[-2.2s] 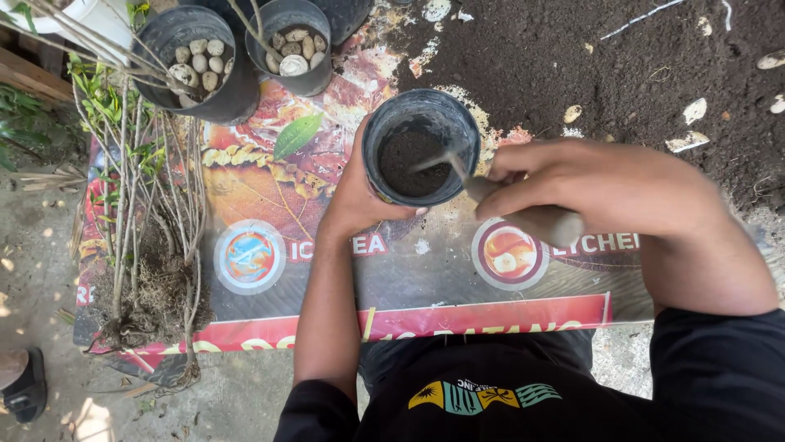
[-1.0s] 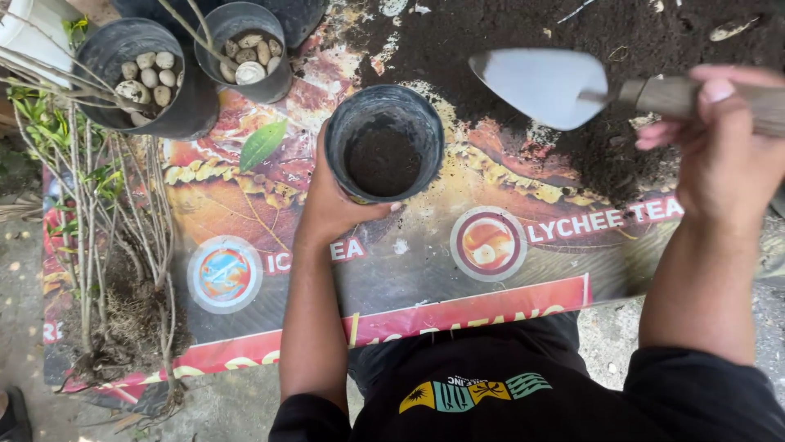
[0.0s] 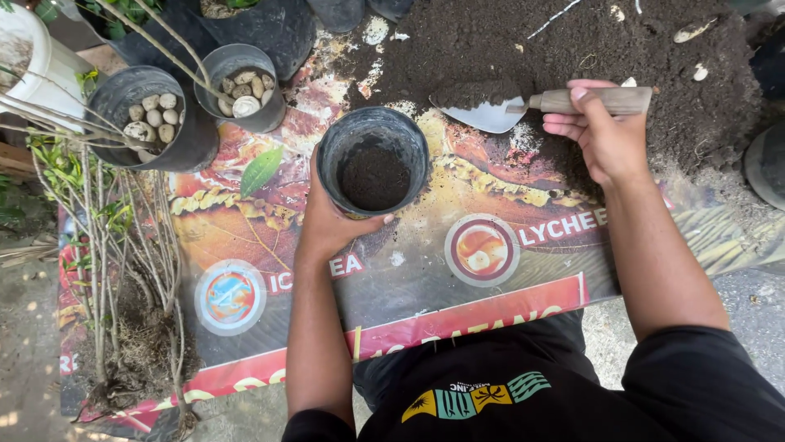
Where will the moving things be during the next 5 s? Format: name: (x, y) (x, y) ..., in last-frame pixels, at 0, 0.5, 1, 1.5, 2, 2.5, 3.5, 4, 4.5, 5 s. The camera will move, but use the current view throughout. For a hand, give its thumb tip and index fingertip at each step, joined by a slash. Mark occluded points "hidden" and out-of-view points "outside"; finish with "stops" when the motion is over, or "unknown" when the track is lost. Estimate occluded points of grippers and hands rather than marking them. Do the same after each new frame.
metal garden trowel with wooden handle: (542, 102) (555, 86) (447, 133) (432, 182) (433, 188) (423, 181) (408, 184) (400, 185) (421, 180) (431, 169)
left hand: (388, 218)/(330, 137) (386, 224)/(325, 143) (387, 227)/(321, 144) (385, 232)/(327, 143) (383, 233)/(331, 141) (385, 231)/(327, 145) (385, 228)/(324, 145) stops
right hand: (580, 90)/(571, 85) (609, 71)/(598, 68) (467, 155)/(459, 129) (466, 228)/(435, 205) (482, 240)/(441, 218) (454, 225)/(437, 181) (433, 221)/(417, 193) (427, 213)/(411, 189) (446, 220)/(426, 191) (455, 212)/(436, 188)

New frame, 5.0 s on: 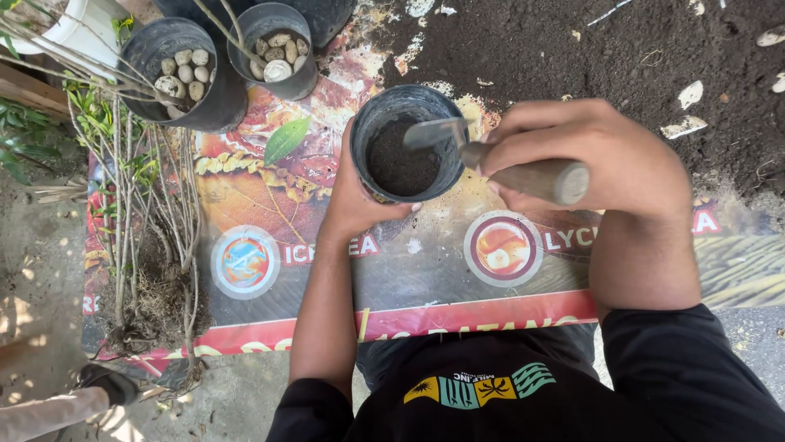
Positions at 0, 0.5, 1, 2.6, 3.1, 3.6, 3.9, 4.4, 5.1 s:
metal garden trowel with wooden handle: (476, 155) (442, 176) (439, 161) (450, 136) (460, 131) (455, 134) (446, 153) (450, 154) (471, 150)
right hand: (495, 204)/(479, 175) (470, 216)/(452, 194) (442, 198)/(433, 158) (454, 180)/(438, 153) (467, 178)/(448, 144) (464, 189)/(448, 148) (458, 192)/(438, 154) (466, 186)/(439, 164) (482, 192)/(461, 168)

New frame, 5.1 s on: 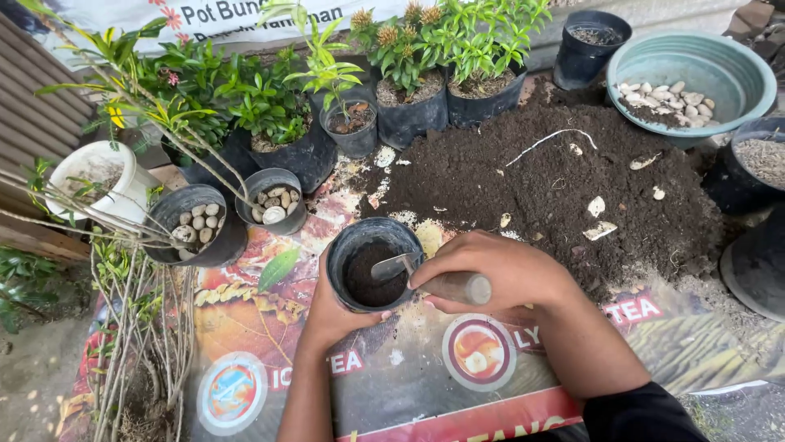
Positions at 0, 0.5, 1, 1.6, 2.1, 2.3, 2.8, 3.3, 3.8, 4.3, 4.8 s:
metal garden trowel with wooden handle: (421, 276) (418, 270) (422, 275) (426, 283) (412, 286) (407, 283) (415, 278) (502, 195) (453, 245) (418, 279) (424, 274)
right hand: (434, 308)/(415, 290) (429, 305)/(414, 284) (432, 302)/(417, 283) (432, 314)/(419, 298) (417, 313)/(404, 298) (413, 311)/(402, 294) (420, 303)/(407, 287) (518, 202)/(509, 185) (458, 261)/(444, 242) (425, 311)/(410, 297) (431, 304)/(414, 291)

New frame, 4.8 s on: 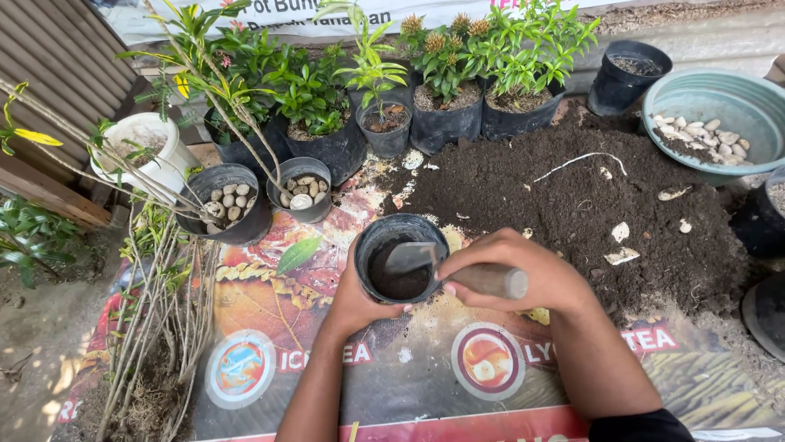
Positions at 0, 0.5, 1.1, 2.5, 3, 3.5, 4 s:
right hand: (452, 297)/(437, 283) (454, 294)/(441, 280) (455, 296)/(438, 283) (443, 294)/(432, 279) (440, 290)/(433, 275) (435, 298)/(431, 283) (442, 292)/(436, 276)

